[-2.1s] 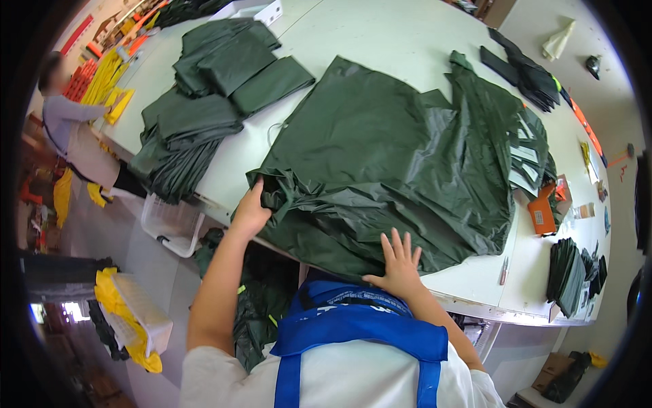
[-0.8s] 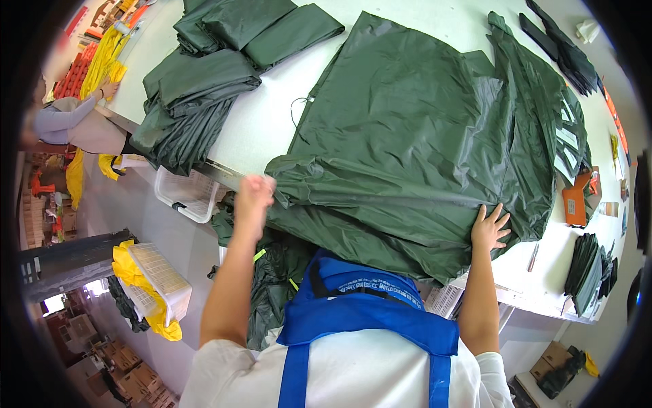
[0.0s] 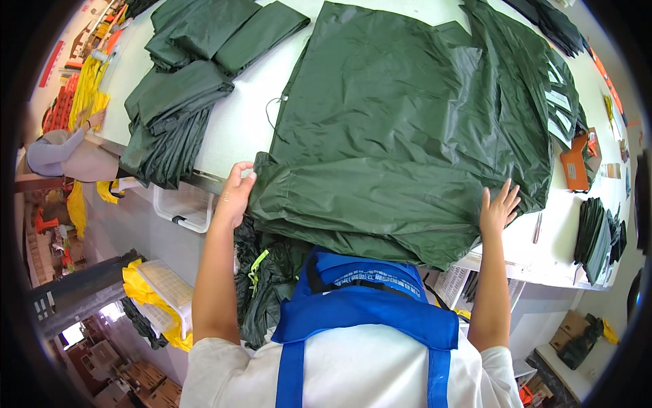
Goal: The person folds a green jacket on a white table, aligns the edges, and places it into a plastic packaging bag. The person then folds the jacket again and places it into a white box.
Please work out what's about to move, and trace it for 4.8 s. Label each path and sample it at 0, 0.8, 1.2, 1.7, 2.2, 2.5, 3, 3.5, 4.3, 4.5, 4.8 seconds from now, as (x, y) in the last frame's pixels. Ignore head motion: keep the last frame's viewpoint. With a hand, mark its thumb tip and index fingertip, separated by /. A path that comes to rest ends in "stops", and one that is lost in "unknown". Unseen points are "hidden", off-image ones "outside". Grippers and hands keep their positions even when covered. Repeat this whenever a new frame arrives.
green rain jacket: (402, 138) (403, 138) (408, 122) (431, 131) (429, 146) (413, 148) (414, 124) (430, 122) (438, 130) (438, 133) (438, 136)
left hand: (256, 176)/(254, 165) (274, 231)/(277, 208) (261, 149)/(264, 139) (273, 159)/(269, 152) (277, 173)/(269, 169) (263, 94)/(252, 89) (275, 66)/(273, 63) (476, 112)/(476, 89) (378, 90)/(370, 81) (369, 77)/(362, 71) (453, 70)/(444, 71)
right hand: (480, 194)/(505, 181) (455, 269)/(448, 258) (515, 185)/(517, 178) (531, 195)/(533, 187) (515, 218)/(517, 230) (522, 150)/(524, 142) (487, 83)/(495, 70) (510, 20)/(511, 21) (529, 159)/(529, 143) (531, 164)/(532, 156) (512, 157)/(510, 151)

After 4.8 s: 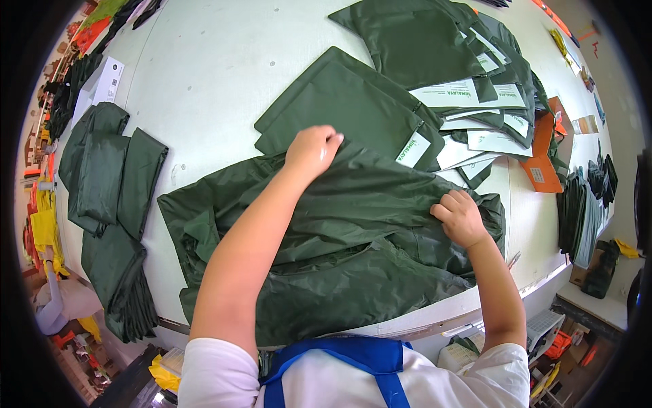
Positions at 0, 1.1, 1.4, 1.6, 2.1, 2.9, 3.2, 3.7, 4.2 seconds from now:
green rain jacket: (336, 243) (278, 282) (337, 283) (346, 289) (324, 293) (309, 297) (319, 307) (292, 300) (283, 268)
small thread snips: (514, 260) (514, 260) (514, 260) (513, 251) (390, 310) (524, 250) (503, 299) stops
left hand: (337, 137)/(329, 139) (283, 313)/(268, 281) (307, 313)/(308, 299) (327, 322)/(332, 297) (329, 335)/(335, 307) (323, 336)/(321, 328) (321, 342)/(320, 335) (305, 347)/(302, 351) (221, 254)/(224, 256)
right hand: (446, 216)/(440, 213) (319, 321)/(306, 276) (482, 246)/(488, 235) (511, 252)/(522, 255) (406, 308)/(409, 283) (516, 247)/(518, 246) (423, 305)/(415, 249) (326, 300)/(328, 290) (292, 315)/(294, 291)

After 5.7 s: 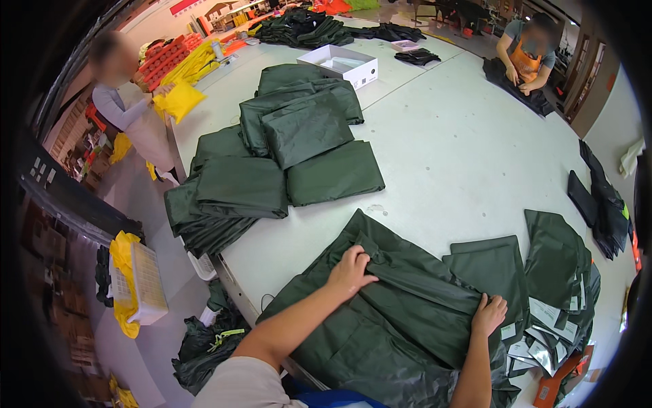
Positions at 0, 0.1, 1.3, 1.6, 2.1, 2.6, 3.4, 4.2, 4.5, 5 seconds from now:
green rain jacket: (387, 321) (387, 321) (389, 318) (390, 319) (390, 320) (390, 321) (392, 325) (386, 321) (401, 335) (392, 326)
left hand: (375, 276)/(368, 259) (353, 264)/(349, 250) (351, 236)/(354, 234) (338, 238)/(336, 246) (344, 238)/(338, 240) (334, 241)/(330, 244) (356, 219)/(355, 214) (342, 246)/(344, 244) (349, 230)/(357, 218) (353, 220)/(360, 211)
right hand: (487, 296)/(494, 300) (486, 295)/(493, 300) (485, 295)/(493, 300) (485, 295)/(493, 301) (487, 295)/(494, 300) (488, 303)/(501, 297) (472, 355)/(489, 340) unknown

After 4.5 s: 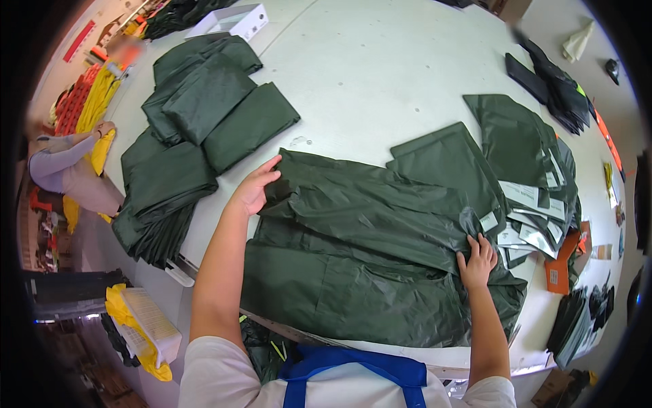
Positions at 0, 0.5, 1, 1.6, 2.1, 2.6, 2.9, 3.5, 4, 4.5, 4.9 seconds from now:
green rain jacket: (375, 260) (362, 245) (368, 252) (366, 320) (416, 323) (386, 304) (366, 314) (345, 315) (351, 329) (403, 337) (421, 326)
left hand: (277, 174)/(283, 159) (280, 163)/(285, 151) (297, 165)/(305, 152) (271, 312)/(264, 302) (291, 294)/(289, 269) (295, 296)/(292, 271) (288, 292)/(290, 270) (262, 277)/(256, 258) (274, 302)/(274, 256) (386, 323)/(392, 282) (371, 327)/(377, 300)
right hand: (462, 252)/(474, 235) (447, 207)/(453, 187) (458, 208)/(458, 190) (432, 344)/(433, 344) (516, 290)/(513, 275) (424, 318)/(436, 287) (379, 311)/(393, 290) (326, 282)/(349, 263) (331, 284)/(342, 263) (418, 287)/(398, 280) (408, 285)/(414, 277)

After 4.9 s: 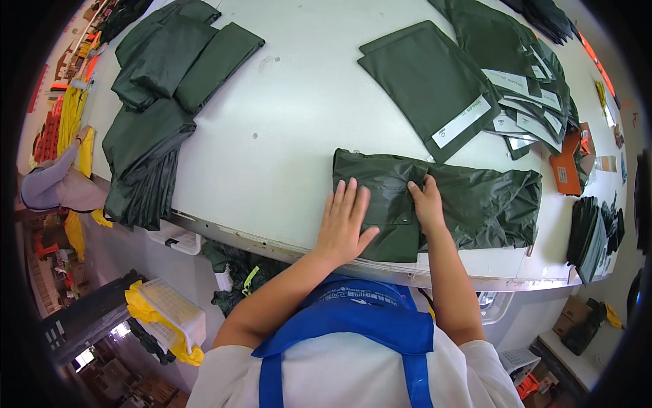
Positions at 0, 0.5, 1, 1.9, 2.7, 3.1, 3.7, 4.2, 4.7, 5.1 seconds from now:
green rain jacket: (433, 207) (429, 197) (432, 195) (405, 193) stops
folded green rain pants: (219, 66) (219, 66) (219, 66) (219, 66) (262, 54) (290, 61) (307, 118) (426, 180) (429, 204) (427, 202)
left hand: (380, 231)/(379, 197) (375, 223)/(361, 191) (385, 231)/(375, 196) (368, 166)/(368, 136) (280, 111)/(275, 105) (321, 117)/(309, 82) (256, 116)/(262, 117) (362, 186)/(356, 158) (367, 201)/(365, 177) (404, 219)/(412, 190)
right hand: (411, 183)/(415, 176) (405, 197)/(420, 170) (429, 191)/(456, 168) (413, 201)/(431, 174) (417, 203)/(437, 180) (409, 180)/(428, 146) (354, 106)/(379, 105) (495, 188)/(496, 166) (474, 216)/(478, 206) (468, 215)/(477, 203)

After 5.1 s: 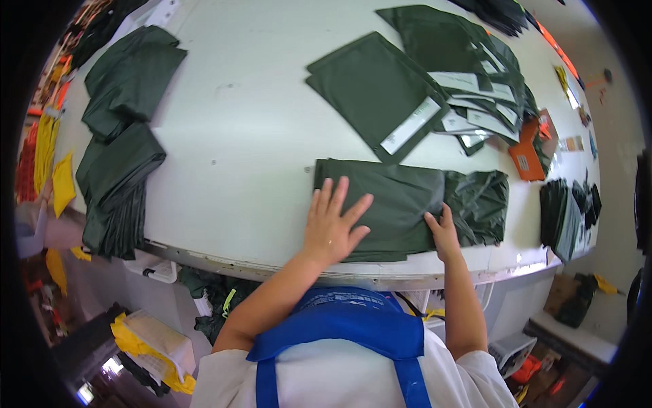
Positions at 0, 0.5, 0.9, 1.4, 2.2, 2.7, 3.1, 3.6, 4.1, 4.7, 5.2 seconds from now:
green rain jacket: (471, 207) (471, 207) (491, 207) (411, 205) (411, 243) (421, 235) (428, 227) (411, 230) (409, 246) (398, 239) (395, 238)
left hand: (359, 227)/(362, 199) (395, 241)/(412, 219) (413, 235)/(427, 221) (337, 209)/(343, 195) (363, 248)/(358, 240) (386, 231)/(381, 227) (376, 252)/(383, 242) (344, 262)/(353, 246) (371, 290)/(377, 278) (359, 226)/(347, 214) (382, 256)/(383, 245)
right hand: (426, 216)/(436, 203) (490, 203)/(499, 197) (524, 211)/(521, 197) (370, 256)/(370, 223) (385, 290)/(397, 258) (401, 272)/(424, 234) (428, 270)/(459, 246) (382, 283)/(384, 261) (400, 296)/(396, 275) (416, 243)/(417, 238) (403, 256)/(431, 225)

